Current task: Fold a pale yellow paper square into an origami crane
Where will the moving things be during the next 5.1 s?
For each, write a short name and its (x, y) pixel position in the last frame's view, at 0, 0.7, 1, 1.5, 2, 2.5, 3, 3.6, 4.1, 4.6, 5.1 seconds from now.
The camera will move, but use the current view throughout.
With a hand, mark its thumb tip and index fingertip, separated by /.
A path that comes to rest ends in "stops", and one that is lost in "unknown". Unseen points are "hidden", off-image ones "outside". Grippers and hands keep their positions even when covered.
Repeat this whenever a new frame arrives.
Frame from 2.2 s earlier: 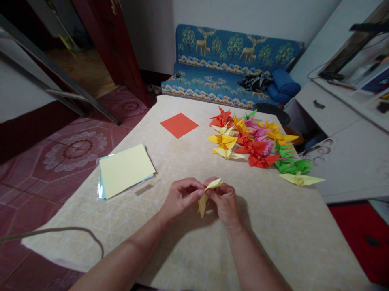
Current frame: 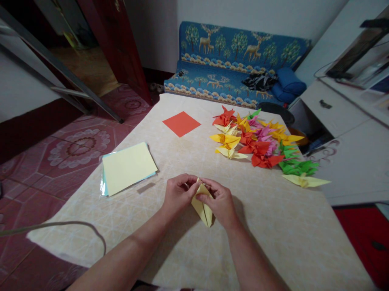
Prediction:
pale yellow folded origami paper: (203, 203) (201, 203) (199, 205) (202, 201) (202, 202) (211, 192) (209, 195) (209, 199) (205, 190) (206, 184) (211, 180)
left hand: (201, 183)/(200, 183) (199, 181)/(201, 185) (198, 179)/(198, 188) (201, 182)/(198, 177) (202, 184)/(198, 177) (208, 189)/(206, 189) (205, 188)/(206, 191) (207, 189)/(206, 192) (203, 182)/(201, 185) (204, 183)/(201, 178) (197, 181)/(200, 181)
right hand: (199, 196)/(198, 179) (198, 195)/(200, 177) (195, 199)/(198, 178) (199, 194)/(204, 175) (199, 194)/(204, 174) (212, 184)/(218, 183) (208, 187)/(212, 184) (210, 186)/(212, 190) (215, 182)/(212, 185) (212, 182)/(213, 184) (216, 188)/(219, 173)

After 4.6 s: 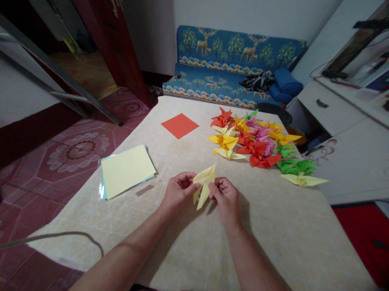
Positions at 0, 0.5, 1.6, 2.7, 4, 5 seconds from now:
left hand: (202, 184)/(200, 179) (195, 182)/(198, 182) (198, 218)/(200, 193) (200, 193)/(203, 191) (201, 191)/(199, 191) (200, 192)/(204, 195)
right hand: (210, 183)/(212, 185) (214, 189)/(217, 173) (197, 218)/(206, 191) (209, 195)/(211, 196) (212, 190)/(214, 192) (217, 191)/(210, 197)

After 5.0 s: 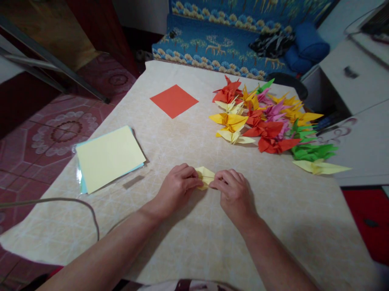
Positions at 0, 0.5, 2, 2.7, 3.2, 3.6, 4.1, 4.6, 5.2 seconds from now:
left hand: (200, 184)/(204, 186) (199, 189)/(206, 190) (182, 196)/(188, 184) (209, 193)/(213, 168) (205, 197)/(207, 174) (197, 187)/(203, 174) (199, 184)/(204, 182) (195, 180)/(199, 179) (195, 178)/(196, 180)
right hand: (220, 183)/(211, 188) (217, 187)/(209, 191) (231, 197)/(220, 185) (218, 186)/(212, 168) (218, 188)/(212, 173) (220, 190)/(215, 171) (208, 183)/(204, 182) (208, 180)/(208, 184) (210, 180)/(210, 184)

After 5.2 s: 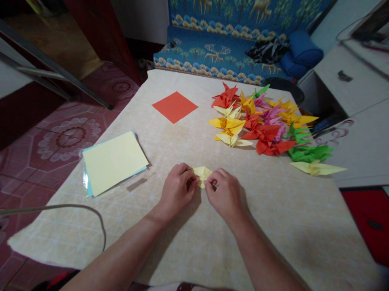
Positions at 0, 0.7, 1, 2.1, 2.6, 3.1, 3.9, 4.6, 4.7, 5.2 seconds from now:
pale yellow folded origami paper: (202, 176) (203, 176) (206, 177) (204, 174) (206, 179) (205, 195) (206, 185) stops
left hand: (195, 180)/(197, 182) (191, 181)/(199, 180) (190, 181)/(200, 180) (189, 171)/(191, 165) (199, 182)/(199, 189) (202, 198)/(206, 195) (201, 193)/(203, 196) (199, 190)/(201, 192) (199, 190)/(200, 192) (196, 190)/(197, 194)
right hand: (210, 182)/(210, 186) (214, 183)/(217, 183) (219, 182)/(220, 177) (212, 183)/(214, 190) (222, 190)/(230, 186) (212, 193)/(210, 195) (212, 195)/(208, 195) (211, 191)/(209, 193) (213, 193)/(211, 194) (216, 197)/(213, 196)

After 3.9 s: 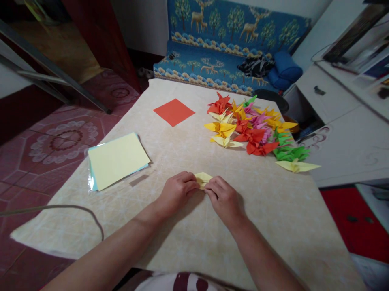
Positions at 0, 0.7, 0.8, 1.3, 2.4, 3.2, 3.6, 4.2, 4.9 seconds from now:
left hand: (198, 187)/(200, 191) (196, 185)/(198, 187) (196, 184)/(197, 186) (194, 185)/(194, 189) (195, 186)/(192, 189) (192, 185)/(191, 186) stops

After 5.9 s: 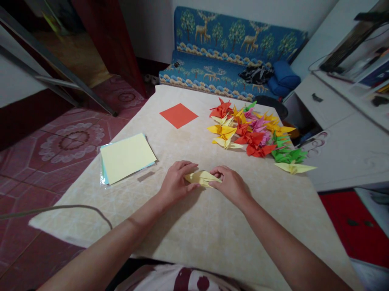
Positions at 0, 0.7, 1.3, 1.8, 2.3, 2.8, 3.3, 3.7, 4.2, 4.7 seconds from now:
pale yellow folded origami paper: (203, 179) (208, 187) (204, 187) (204, 186) (204, 186) (204, 186) (204, 185) (206, 186) stops
left hand: (201, 185)/(199, 167) (193, 195)/(207, 190) (199, 193)/(203, 191) (199, 194)/(202, 192) (199, 188)/(201, 189) (198, 186)/(199, 187) (198, 186)/(199, 188) (196, 187)/(202, 186) (192, 187)/(205, 189) (189, 187)/(201, 187)
right hand: (212, 183)/(211, 175) (219, 196)/(211, 192) (210, 195)/(206, 192) (209, 194)/(205, 191) (211, 189)/(207, 191) (213, 189)/(210, 193) (213, 188)/(212, 191) (219, 190)/(218, 194) (219, 194)/(212, 192) (211, 192)/(211, 186)

